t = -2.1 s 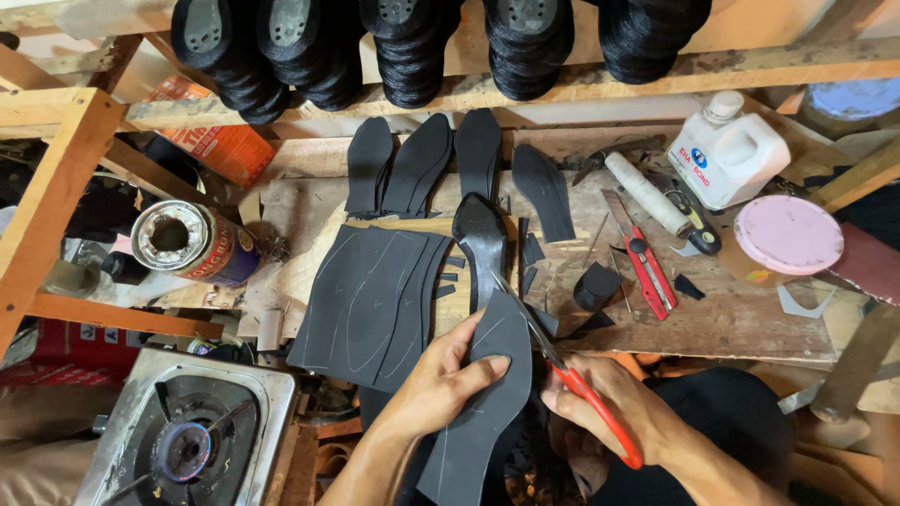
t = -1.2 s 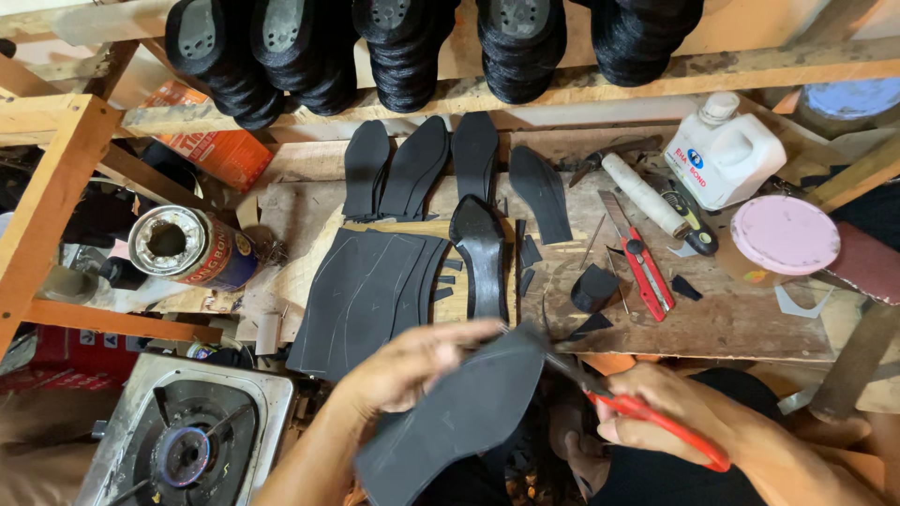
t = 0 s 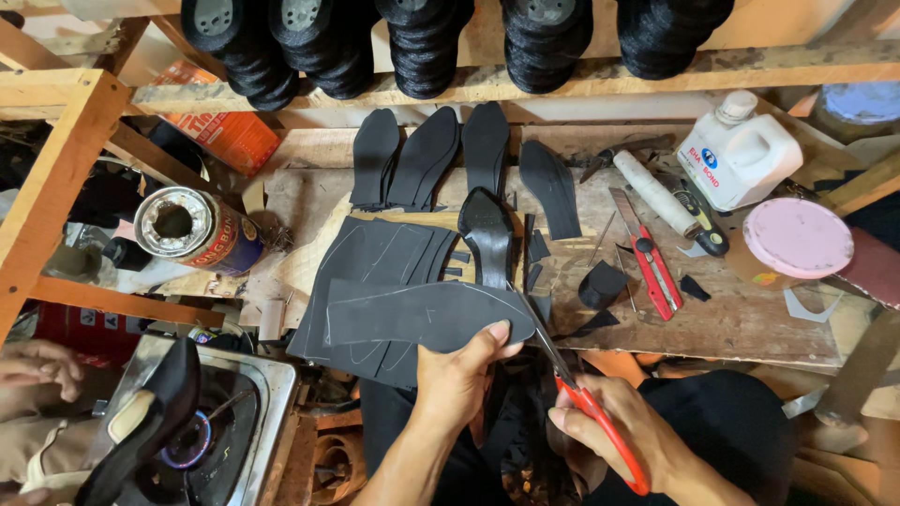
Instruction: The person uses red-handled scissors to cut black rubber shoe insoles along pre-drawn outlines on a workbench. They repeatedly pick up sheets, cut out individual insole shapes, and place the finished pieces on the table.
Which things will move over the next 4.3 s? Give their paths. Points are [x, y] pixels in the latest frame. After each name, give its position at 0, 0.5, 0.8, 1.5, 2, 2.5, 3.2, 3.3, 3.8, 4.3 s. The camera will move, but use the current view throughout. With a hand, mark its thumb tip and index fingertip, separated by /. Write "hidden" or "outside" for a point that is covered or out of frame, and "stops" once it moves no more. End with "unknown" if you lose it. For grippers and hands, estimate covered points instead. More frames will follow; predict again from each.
red-handled scissors: [574, 391] [590, 401] [594, 400] [584, 381] [585, 382] [583, 347] [602, 366] stops
black rubber insole piece: [429, 313] [444, 305] [447, 302] [469, 298] [467, 293] [491, 261] [510, 282] [511, 285] [519, 303] [534, 331]
left hand: [499, 326]/[496, 311] [508, 335]/[507, 320] [511, 332]/[511, 319] [531, 342]/[530, 323] [522, 341]/[520, 310] [512, 275]/[497, 239] [531, 308]/[521, 260] [530, 311]/[520, 264] [535, 332]/[528, 273] [539, 314]/[531, 263]
right hand: [559, 414]/[569, 423] [582, 428]/[605, 428] [587, 425]/[617, 428] [567, 402]/[576, 398] [572, 405]/[599, 414] [566, 366]/[591, 388] [588, 387]/[619, 408] [588, 390]/[619, 410] [588, 397]/[617, 412] [586, 394]/[608, 400]

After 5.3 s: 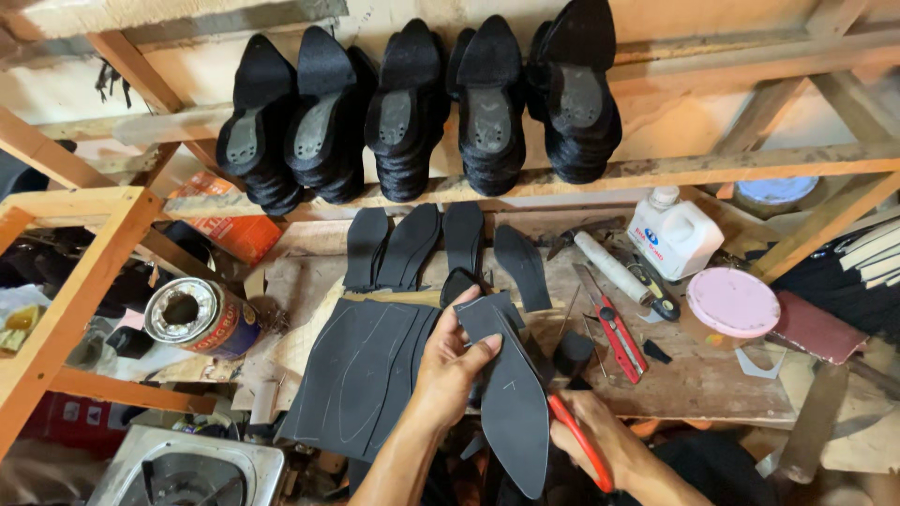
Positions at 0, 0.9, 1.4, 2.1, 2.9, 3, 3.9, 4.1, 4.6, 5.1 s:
red-handled scissors: [554, 402] [561, 401] [561, 393] [558, 432] [556, 419] [555, 419] [557, 432] [579, 402] [647, 315] [656, 301]
black rubber insole piece: [510, 394] [527, 407] [471, 402] [446, 438] [444, 423] [442, 423] [435, 438] [439, 431] [494, 268] [524, 240]
left hand: [497, 343]/[478, 292] [518, 359]/[495, 303] [485, 350]/[493, 333] [486, 407]/[497, 394] [479, 395]/[493, 381] [479, 393]/[491, 380] [474, 409]/[486, 394] [468, 396]/[478, 392] [440, 297]/[427, 279] [527, 277]/[517, 265]
right hand: [548, 423]/[547, 427] [545, 404]/[550, 427] [550, 418]/[572, 434] [556, 464]/[569, 462] [553, 447]/[575, 448] [552, 444]/[575, 447] [551, 459]/[576, 465] [558, 412]/[582, 419] [621, 326]/[630, 346] [634, 309]/[634, 328]

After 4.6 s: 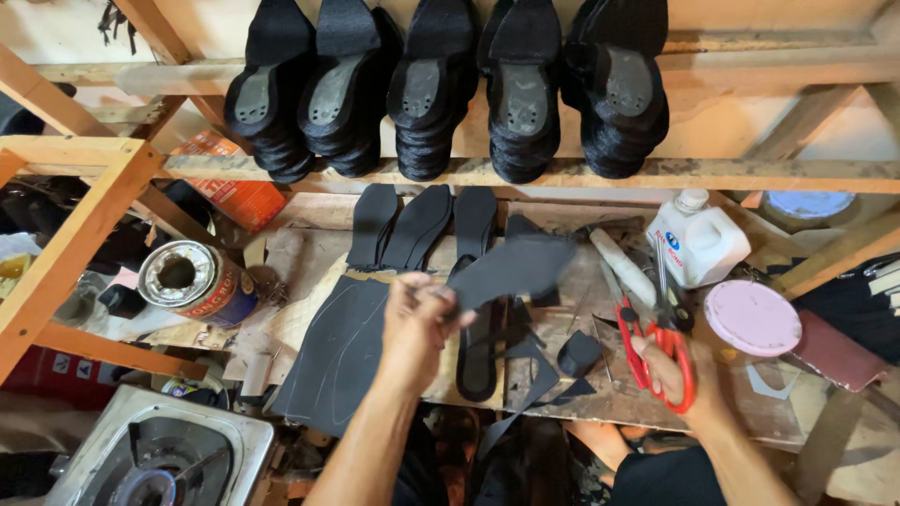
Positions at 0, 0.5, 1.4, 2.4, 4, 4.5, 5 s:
red-handled scissors: [667, 335] [677, 320] [674, 307] [679, 306] [643, 313] [639, 307] [627, 310]
black rubber insole piece: [509, 271] [541, 241] [534, 244] [525, 252] stops
left hand: [448, 297]/[435, 276] [541, 281]/[531, 267] [571, 286]/[565, 274] [515, 257]/[513, 244] unknown
right hand: [638, 343]/[645, 365] [653, 326]/[650, 346] [650, 313]/[648, 333] [656, 312]/[653, 330] [621, 323]/[618, 337] [612, 320]/[613, 333] [606, 322]/[611, 340]

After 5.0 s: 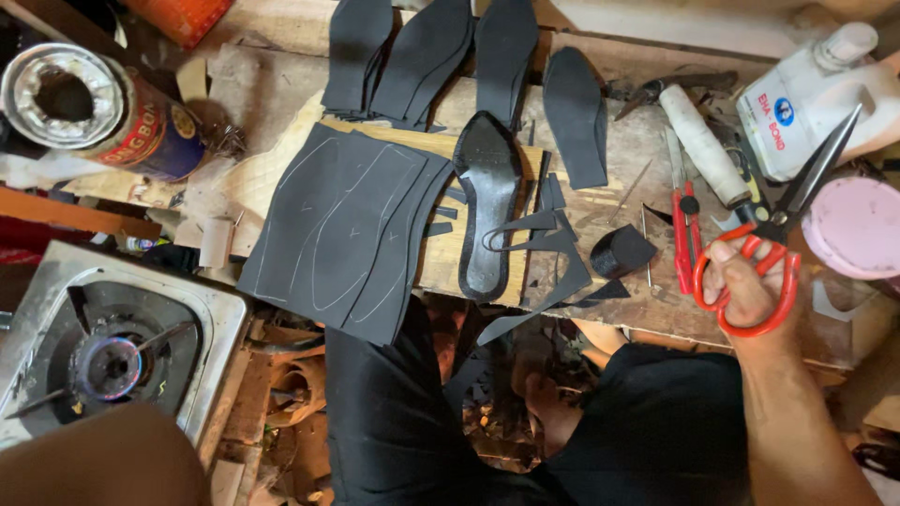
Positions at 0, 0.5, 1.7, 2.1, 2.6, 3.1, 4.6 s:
red-handled scissors: [766, 239] [772, 243] [650, 288] [505, 268] [478, 285] [482, 252] [582, 203]
black rubber sheet with insole outlines: [335, 225] [335, 225] [335, 225] [335, 225] [335, 225] [335, 225] [457, 251]
right hand: [725, 252]/[722, 277] [727, 258]/[722, 278] [608, 297]/[631, 298] [478, 297]/[517, 291] [467, 320]/[501, 313] [477, 274]/[499, 257] [569, 230]/[522, 215]

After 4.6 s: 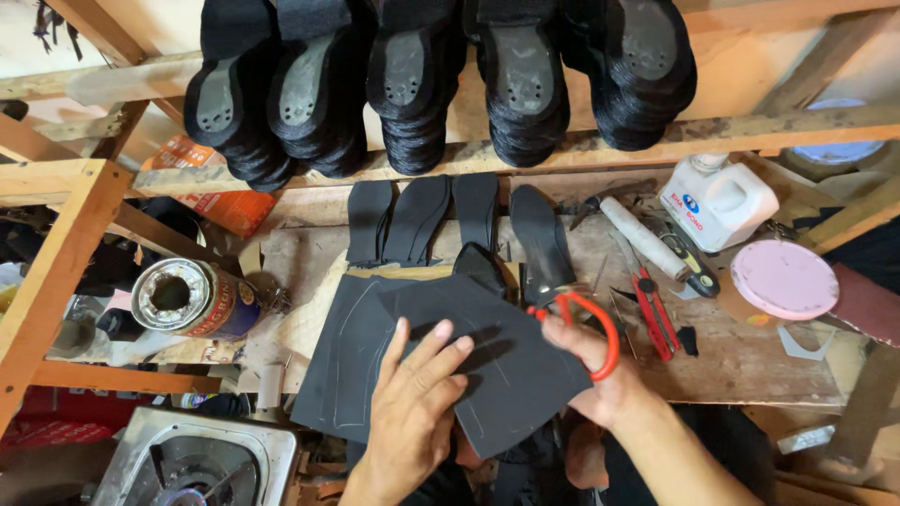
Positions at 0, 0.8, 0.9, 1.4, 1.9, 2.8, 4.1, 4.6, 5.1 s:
red-handled scissors: [565, 306] [558, 390] [553, 407] [550, 419] [550, 411] [557, 423] [557, 417] stops
black rubber sheet with insole outlines: [485, 358] [433, 271] [446, 268] [473, 287] [473, 283] [474, 289] [491, 302] [500, 315] [498, 316]
left hand: [445, 384]/[455, 372] [444, 323]/[434, 278] [454, 330]/[448, 287] [482, 353]/[474, 307] [480, 344]/[473, 303] [481, 343]/[466, 295] [485, 335]/[472, 301] [493, 346]/[479, 310] [487, 341]/[473, 305]
right hand: [560, 328]/[526, 322] [547, 432]/[552, 420] [544, 447]/[548, 438] [544, 453]/[546, 432] [542, 443]/[547, 427] [548, 451]/[569, 458] [543, 437]/[559, 451] [537, 425]/[541, 422] [537, 430]/[544, 432]

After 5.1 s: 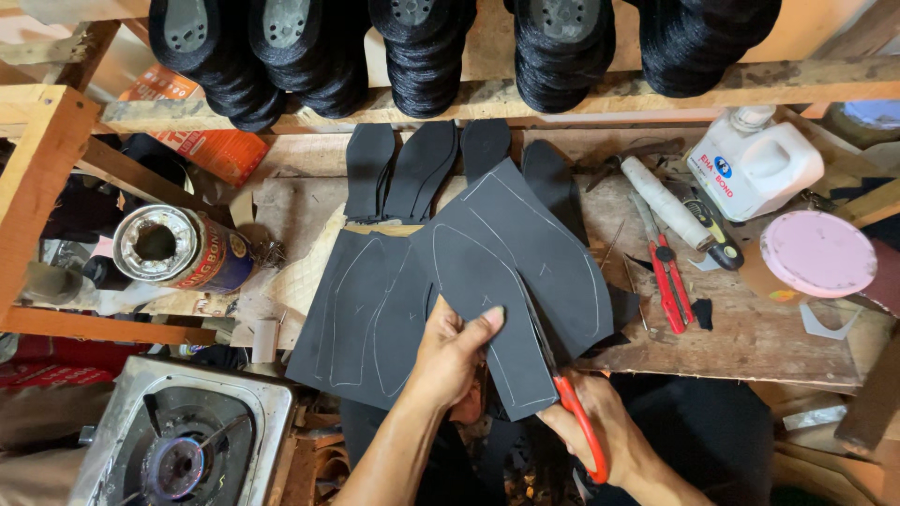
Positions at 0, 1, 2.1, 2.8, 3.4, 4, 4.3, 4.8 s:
red-handled scissors: [565, 391] [556, 370] [544, 359] [426, 308] [500, 362] [568, 384] stops
black rubber sheet with insole outlines: [503, 281] [500, 302] [487, 326] [379, 338] [426, 332] [507, 349] [505, 354] [499, 352]
left hand: [496, 310]/[482, 271] [485, 303]/[471, 257] [478, 319]/[465, 269] [372, 319]/[359, 276] [422, 306]/[411, 272] [508, 318]/[502, 287] [509, 325]/[503, 291] [495, 309]/[492, 282]
right hand: [545, 405]/[551, 407] [529, 392]/[536, 387] [540, 385]/[544, 391] [424, 337]/[426, 336] [483, 387]/[491, 381] [551, 405]/[548, 394] [553, 410]/[559, 419] [546, 409]/[556, 420]

